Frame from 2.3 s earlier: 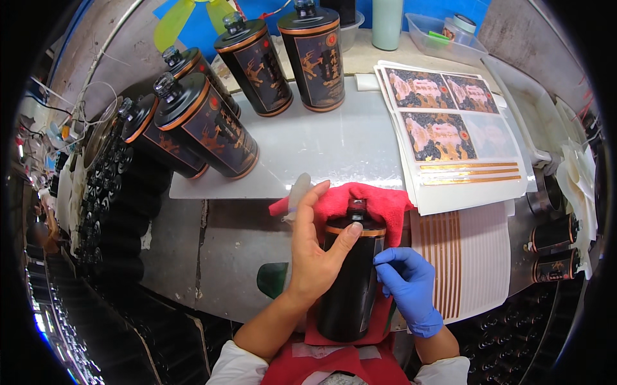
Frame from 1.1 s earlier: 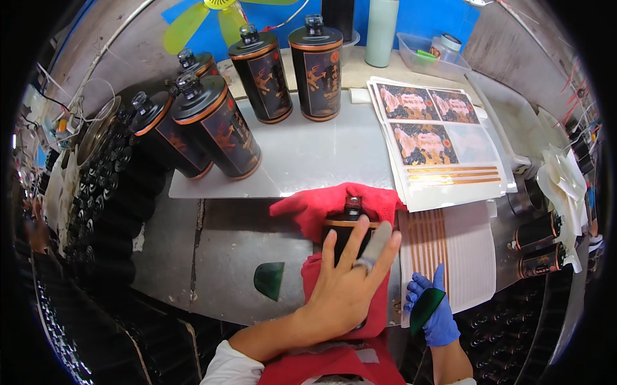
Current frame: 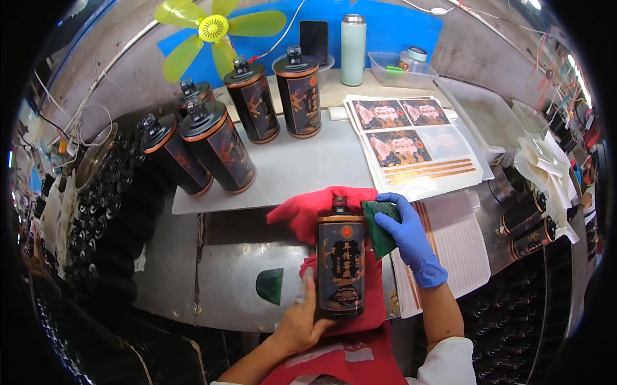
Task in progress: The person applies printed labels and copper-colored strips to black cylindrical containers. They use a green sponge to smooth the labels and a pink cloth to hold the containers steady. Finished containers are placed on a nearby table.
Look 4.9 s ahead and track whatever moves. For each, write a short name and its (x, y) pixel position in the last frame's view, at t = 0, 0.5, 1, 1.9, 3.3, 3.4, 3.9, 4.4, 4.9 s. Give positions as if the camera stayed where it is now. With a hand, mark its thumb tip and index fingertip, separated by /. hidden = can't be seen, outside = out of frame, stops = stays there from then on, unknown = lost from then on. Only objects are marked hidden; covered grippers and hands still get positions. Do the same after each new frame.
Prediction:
flat green sponge scraper: (382, 226) (378, 225) (373, 228) (394, 237) (363, 225) (367, 228) (395, 247) (431, 295) (455, 329)
left hand: (340, 324)/(311, 280) (347, 328)/(318, 279) (356, 316)/(361, 292) (371, 268)/(376, 224) (360, 321)/(357, 286) (359, 320)/(352, 281) (352, 325)/(318, 271) (345, 323)/(315, 268) (336, 306)/(311, 268)
right hand: (377, 216)/(378, 199) (373, 217)/(378, 198) (369, 217)/(369, 200) (395, 234)/(398, 209) (364, 218)/(371, 196) (364, 222)/(370, 201) (400, 240)/(405, 222) (448, 294)/(442, 305) (460, 302)/(455, 304)

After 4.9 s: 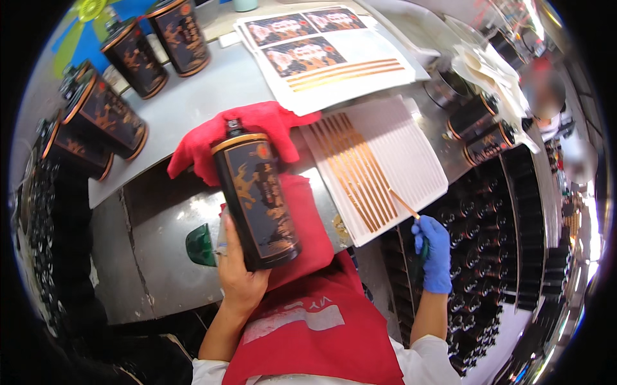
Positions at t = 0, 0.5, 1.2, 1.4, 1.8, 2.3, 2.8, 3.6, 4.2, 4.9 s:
flat green sponge scraper: (424, 250) (417, 320) (428, 238) (427, 232) (426, 226) (419, 224) (410, 224) (377, 250) (353, 269) (337, 278)
copper-colored strip: (404, 204) (340, 284) (326, 251) (329, 242) (330, 239) (331, 240) (336, 238) (312, 252) (299, 258) (288, 262)
left hand: (275, 252)/(227, 215) (336, 296)/(330, 241) (258, 278)/(255, 280) (264, 269)/(261, 269) (262, 265)/(258, 265) (272, 265)/(250, 253) (298, 270)/(268, 231) (303, 259)/(276, 208) (302, 257)/(270, 207) (298, 256)/(272, 205)
right hand: (423, 219)/(416, 222) (373, 285)/(382, 277) (403, 210)/(406, 215) (403, 204)/(406, 209) (402, 198)/(405, 204) (393, 198)/(397, 204) (383, 200)/(386, 204) (346, 229)/(349, 229) (318, 244)/(322, 242) (301, 254)/(304, 251)

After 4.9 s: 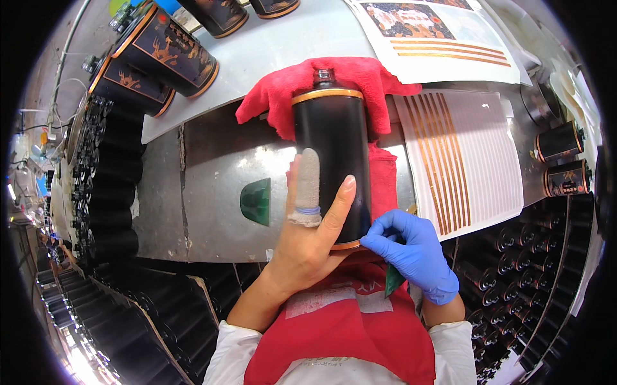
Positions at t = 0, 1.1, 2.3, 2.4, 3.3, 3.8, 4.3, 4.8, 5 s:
flat green sponge scraper: (393, 277) (415, 239) (385, 250) (397, 249) (381, 258) (372, 262) (376, 262) (381, 261) (393, 250)
copper-colored strip: (347, 244) (345, 244) (332, 246) (334, 247) (352, 242) (344, 243) (336, 243) (331, 244) (336, 242)
left hand: (360, 241)/(348, 179) (367, 248)/(297, 165) (330, 230)/(296, 173) (336, 235)/(296, 176) (340, 229)/(358, 200) (337, 234)/(352, 199) (339, 241)/(316, 190) (342, 241)/(290, 181) (343, 246)/(296, 180)
right hand: (364, 240)/(368, 237) (405, 194)/(400, 195) (383, 240)/(393, 217) (387, 244)/(399, 219) (376, 247)/(384, 223) (364, 257)/(374, 227) (375, 254)/(383, 228) (378, 251)/(387, 226) (389, 241)/(397, 219)

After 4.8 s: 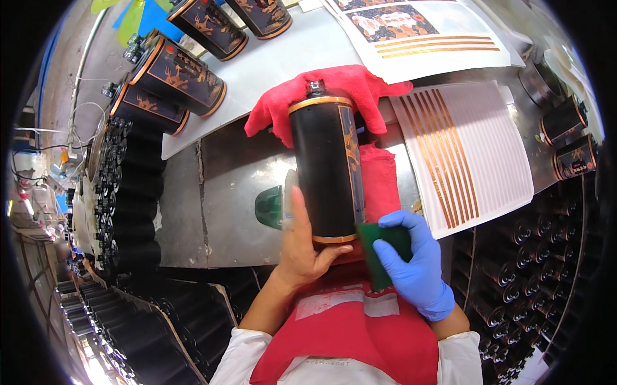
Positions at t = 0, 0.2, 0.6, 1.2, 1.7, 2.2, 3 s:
flat green sponge scraper: (384, 253) (398, 245) (412, 236) (381, 260) (396, 250) (400, 150) (379, 104)
copper-colored strip: (335, 239) (341, 237) (335, 239) (346, 237) (340, 237) (329, 230) (309, 251)
left hand: (348, 238)/(293, 183) (349, 242)/(300, 183) (337, 241)/(290, 182) (339, 233)/(299, 173) (345, 253)/(298, 218) (370, 250)/(387, 230) (322, 230)/(278, 203)
right hand: (380, 244)/(387, 219) (394, 236)/(400, 214) (410, 213)/(410, 202) (367, 228)/(368, 229) (388, 214)/(384, 218) (361, 96)/(365, 104) (305, 73)/(321, 73)

